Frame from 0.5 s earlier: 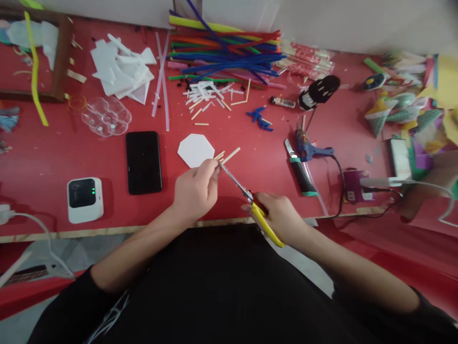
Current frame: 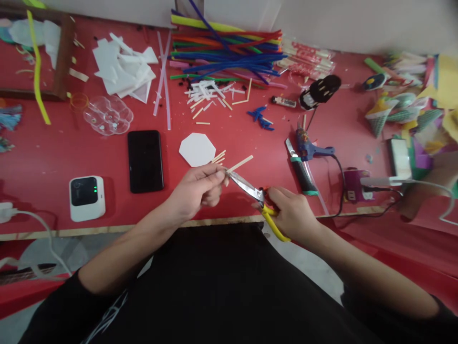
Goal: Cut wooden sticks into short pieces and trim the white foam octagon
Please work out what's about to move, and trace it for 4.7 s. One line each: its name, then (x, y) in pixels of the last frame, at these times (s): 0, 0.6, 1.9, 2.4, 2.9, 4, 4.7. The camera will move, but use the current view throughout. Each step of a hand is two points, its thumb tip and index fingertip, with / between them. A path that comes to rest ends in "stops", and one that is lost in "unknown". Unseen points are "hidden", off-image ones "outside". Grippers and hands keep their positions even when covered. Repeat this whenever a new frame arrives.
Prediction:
yellow and red scissors: (262, 202) (262, 203) (281, 148) (288, 147) stops
long wooden stick: (240, 164) (237, 152) (208, 140) hidden hidden hidden hidden
bundle of short wooden sticks: (219, 157) (219, 157) (219, 157) (219, 157) (219, 157) (212, 168) (222, 171)
left hand: (225, 173)/(223, 186) (219, 169)/(223, 166) (205, 154)/(208, 161) (219, 171)/(218, 173) (209, 177)/(214, 173) (202, 160)/(201, 156) (215, 179)/(213, 169)
right hand: (258, 202)/(270, 208) (251, 206)/(272, 215) (279, 156)/(283, 158) (244, 171)/(230, 160) (235, 170)/(223, 173) (216, 173)/(210, 164) (231, 175)/(229, 173)

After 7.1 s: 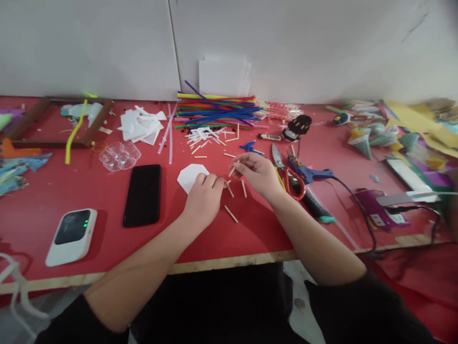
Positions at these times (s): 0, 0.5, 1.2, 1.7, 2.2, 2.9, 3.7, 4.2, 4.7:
short wooden stick: (232, 171) (230, 175) (228, 175) (225, 165) (223, 165) hidden hidden hidden hidden
bundle of short wooden sticks: (227, 184) hidden hidden (212, 171) (217, 174) stops
left hand: (217, 186)/(222, 184) (214, 186)/(218, 186) (210, 188)/(212, 190) (214, 168)/(214, 172) (218, 176)/(219, 175) (216, 176)/(218, 176) stops
right hand: (232, 164)/(233, 162) (231, 167)/(234, 163) (227, 169)/(232, 166) (234, 163)/(236, 161) (230, 171)/(224, 166) (222, 179)/(217, 181) (227, 183)/(224, 179) (228, 174)/(224, 174) (224, 178)/(218, 176)

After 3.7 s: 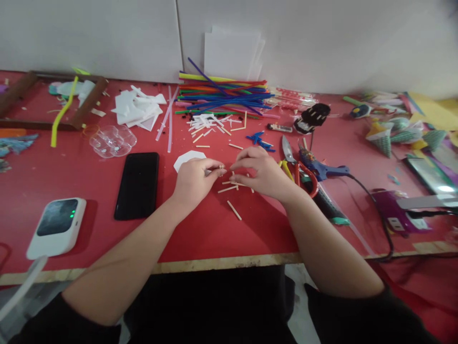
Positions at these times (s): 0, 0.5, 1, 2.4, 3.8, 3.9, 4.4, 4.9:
short wooden stick: (235, 183) (235, 183) (235, 183) (235, 183) (238, 165) (237, 160) (230, 165) hidden
right hand: (232, 177)/(228, 172) (234, 166)/(229, 166) (229, 171)/(223, 168) (218, 173)/(220, 177) (237, 161)/(238, 165) (238, 158)/(239, 158) (228, 167)/(226, 164) (223, 172)/(220, 175)

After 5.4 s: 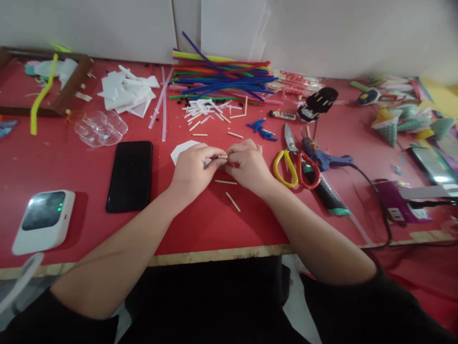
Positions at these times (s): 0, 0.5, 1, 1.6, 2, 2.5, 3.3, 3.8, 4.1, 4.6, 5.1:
short wooden stick: (253, 176) (253, 176) (253, 176) hidden hidden hidden hidden hidden (252, 173) (236, 157) hidden
short wooden stick: (239, 173) (239, 173) (239, 173) (237, 151) (230, 160) hidden hidden hidden hidden hidden hidden
right hand: (222, 165)/(223, 170) (222, 169)/(229, 175) (236, 163)/(230, 157) (241, 155)/(238, 159) (230, 166)/(229, 154) (225, 167)/(228, 154) (223, 168)/(222, 153) (235, 167)/(229, 145) (247, 172)/(256, 173) (235, 162)/(236, 159) (228, 167)/(225, 168)

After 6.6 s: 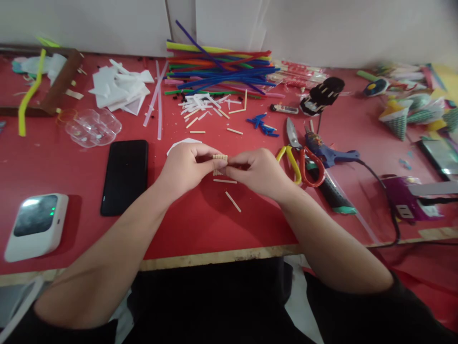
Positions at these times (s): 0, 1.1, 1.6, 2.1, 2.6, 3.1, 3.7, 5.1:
short wooden stick: (225, 181) (225, 181) (225, 181) (225, 181) (246, 148) (233, 157) hidden hidden
right hand: (223, 168)/(224, 175) (226, 165)/(224, 169) (224, 164)/(223, 167) (231, 174)/(232, 169) (249, 152)/(243, 149) (225, 161)/(226, 160) (222, 164)/(220, 168) (234, 182)/(241, 173)

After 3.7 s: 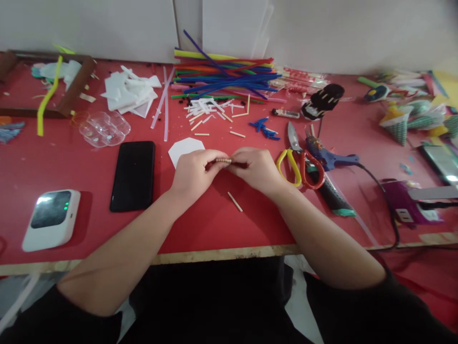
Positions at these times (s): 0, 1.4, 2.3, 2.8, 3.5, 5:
short wooden stick: (235, 202) (235, 202) (240, 158) (235, 159) hidden hidden
right hand: (225, 165)/(223, 169) (236, 183)/(243, 174) (240, 163)/(234, 156) (234, 163)/(230, 164) (229, 165)/(227, 171) (219, 165)/(234, 174)

